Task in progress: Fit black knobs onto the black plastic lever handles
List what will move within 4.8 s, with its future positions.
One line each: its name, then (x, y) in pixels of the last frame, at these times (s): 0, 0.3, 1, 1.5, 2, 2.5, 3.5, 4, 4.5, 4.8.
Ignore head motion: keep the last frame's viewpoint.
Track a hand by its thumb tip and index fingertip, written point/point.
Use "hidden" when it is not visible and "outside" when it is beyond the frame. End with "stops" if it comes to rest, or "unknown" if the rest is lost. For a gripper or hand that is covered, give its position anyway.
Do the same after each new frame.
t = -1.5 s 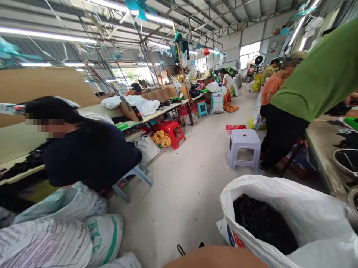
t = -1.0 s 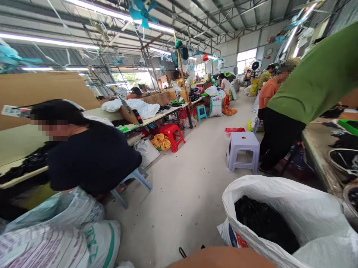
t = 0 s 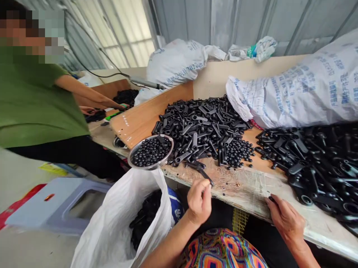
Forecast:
black plastic lever handle: (204, 175) (230, 185) (227, 182) (251, 194) (244, 180) (237, 179) (246, 188) (248, 189) (267, 184) (282, 180)
small black knob: (272, 199) (273, 198) (282, 200) (267, 203) (260, 194) (262, 191) (258, 186) hidden hidden hidden
left hand: (207, 189)/(210, 183) (227, 192)/(231, 193) (227, 185)/(229, 179) (244, 191)/(254, 196) (252, 180)/(248, 165) (246, 177)/(247, 173) (246, 187)/(250, 182) (242, 185)/(244, 184) (247, 191)/(249, 190) (244, 187)/(244, 171)
right hand: (268, 201)/(270, 196) (269, 197)/(270, 195) (283, 204)/(280, 198) (269, 208)/(260, 204) (263, 199)/(256, 195) (264, 194)/(259, 190) (259, 188)/(255, 184) (278, 177)/(272, 167) (254, 185)/(249, 176) (294, 184)/(286, 178)

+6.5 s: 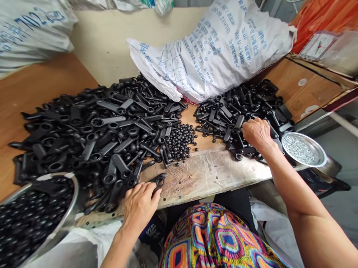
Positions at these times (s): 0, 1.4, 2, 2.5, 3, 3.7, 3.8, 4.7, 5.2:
black plastic lever handle: (157, 181) (166, 184) (172, 179) (178, 173) (192, 195) (192, 178) stops
small black knob: hidden hidden (197, 151) (197, 178) (204, 185) (201, 172) (200, 171) (199, 176) (199, 176)
left hand: (159, 189)/(157, 188) (166, 172)/(175, 167) (175, 173)/(182, 174) (185, 172)/(185, 163) (186, 196)/(196, 180) (195, 182)/(196, 171) (195, 182)/(195, 169) (190, 188)/(191, 170) (191, 187)/(190, 171)
right hand: (245, 128)/(246, 131) (210, 139)/(210, 138) (197, 154)/(196, 153) (199, 178)/(196, 177) (206, 190)/(201, 188) (203, 171)/(199, 169) (202, 171)/(199, 170) (201, 174)/(201, 177) (201, 174)/(201, 177)

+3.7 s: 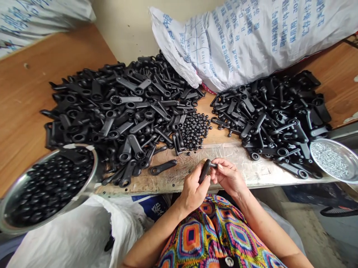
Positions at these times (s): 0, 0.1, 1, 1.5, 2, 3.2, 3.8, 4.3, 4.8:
black plastic lever handle: (205, 170) (204, 171) (207, 173) (204, 173) (206, 175) (204, 179) (251, 106) hidden hidden
black plastic lever handle: (163, 167) (163, 167) (163, 167) (163, 167) (163, 167) (163, 167) (169, 165) (175, 167) (170, 176)
left hand: (208, 176)/(210, 164) (207, 175)/(208, 162) (201, 180)/(204, 162) (202, 179)/(202, 163) (201, 181)/(204, 164) (204, 179)/(205, 166) (168, 171)/(166, 162) (174, 172)/(176, 168) (176, 176)/(176, 167)
right hand: (218, 166)/(214, 164) (218, 166)/(213, 164) (215, 168)/(214, 172) (215, 168)/(214, 171) (214, 168)/(215, 173) (214, 180)/(205, 175) (255, 116)/(255, 118) (211, 150)/(210, 151) (205, 150)/(205, 151)

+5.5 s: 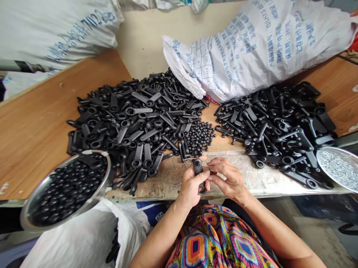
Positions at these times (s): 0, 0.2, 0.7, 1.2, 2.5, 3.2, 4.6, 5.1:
black plastic lever handle: (199, 174) (197, 172) (200, 169) (203, 169) hidden (280, 141) (235, 136) hidden
black plastic lever handle: (156, 164) (156, 164) (156, 164) (156, 164) (156, 164) (156, 164) (156, 164) (166, 165)
left hand: (211, 171)/(206, 157) (210, 173)/(204, 157) (204, 170)/(206, 161) (203, 173)/(205, 160) (208, 179)/(209, 176) (208, 184)/(202, 173) (156, 185)/(151, 174) (157, 165)/(156, 161)
right hand: (212, 175)/(208, 172) (211, 180)/(204, 170) (213, 171)/(210, 168) (213, 169)/(209, 169) (209, 180)/(203, 170) (287, 146)/(284, 139) (236, 142)/(232, 131) (210, 152)/(210, 154)

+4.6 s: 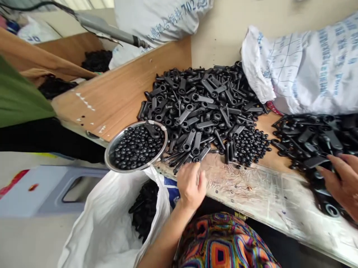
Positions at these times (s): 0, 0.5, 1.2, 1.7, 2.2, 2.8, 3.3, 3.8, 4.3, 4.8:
black plastic lever handle: (201, 155) (214, 160) (240, 170) (280, 195) (276, 194) (275, 193) (267, 188) (300, 198) (353, 214) outside
small black knob: hidden (257, 160) (269, 168) (303, 200) (295, 200) (296, 200) hidden hidden hidden hidden
left hand: (204, 175)/(205, 164) (204, 156)/(204, 152) (245, 177)/(245, 168) (283, 201)/(286, 201) (275, 196)/(279, 191) (270, 195)/(274, 194) (261, 190)/(265, 187) unknown
right hand: (312, 169)/(311, 153) (263, 165)/(260, 167) (270, 170)/(265, 170) (308, 203)/(297, 195) (301, 201)/(293, 198) (302, 202)/(296, 203) (311, 191)/(296, 178) (277, 193)/(270, 177) outside outside

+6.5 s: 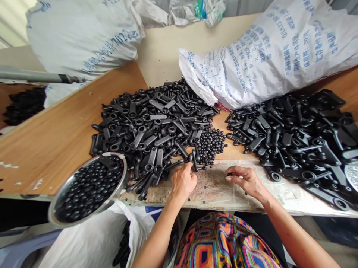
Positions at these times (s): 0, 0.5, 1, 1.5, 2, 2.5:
black plastic lever handle: (190, 159) (194, 167) (202, 165) (231, 177) (232, 178) (230, 182)
small black knob: (230, 174) (237, 175) (245, 175) (255, 175) (245, 176) (242, 183)
black plastic lever handle: (195, 161) (203, 171) (225, 168) stops
left hand: (190, 176)/(192, 167) (196, 183)/(201, 180) (207, 164)/(208, 159) (238, 181)/(237, 170) (234, 184)/(237, 173) (230, 186)/(231, 173)
right hand: (228, 178)/(227, 176) outside/(273, 263) (272, 214)/(262, 202) (260, 173)/(251, 174) (248, 172)/(242, 177) (242, 176)/(239, 182)

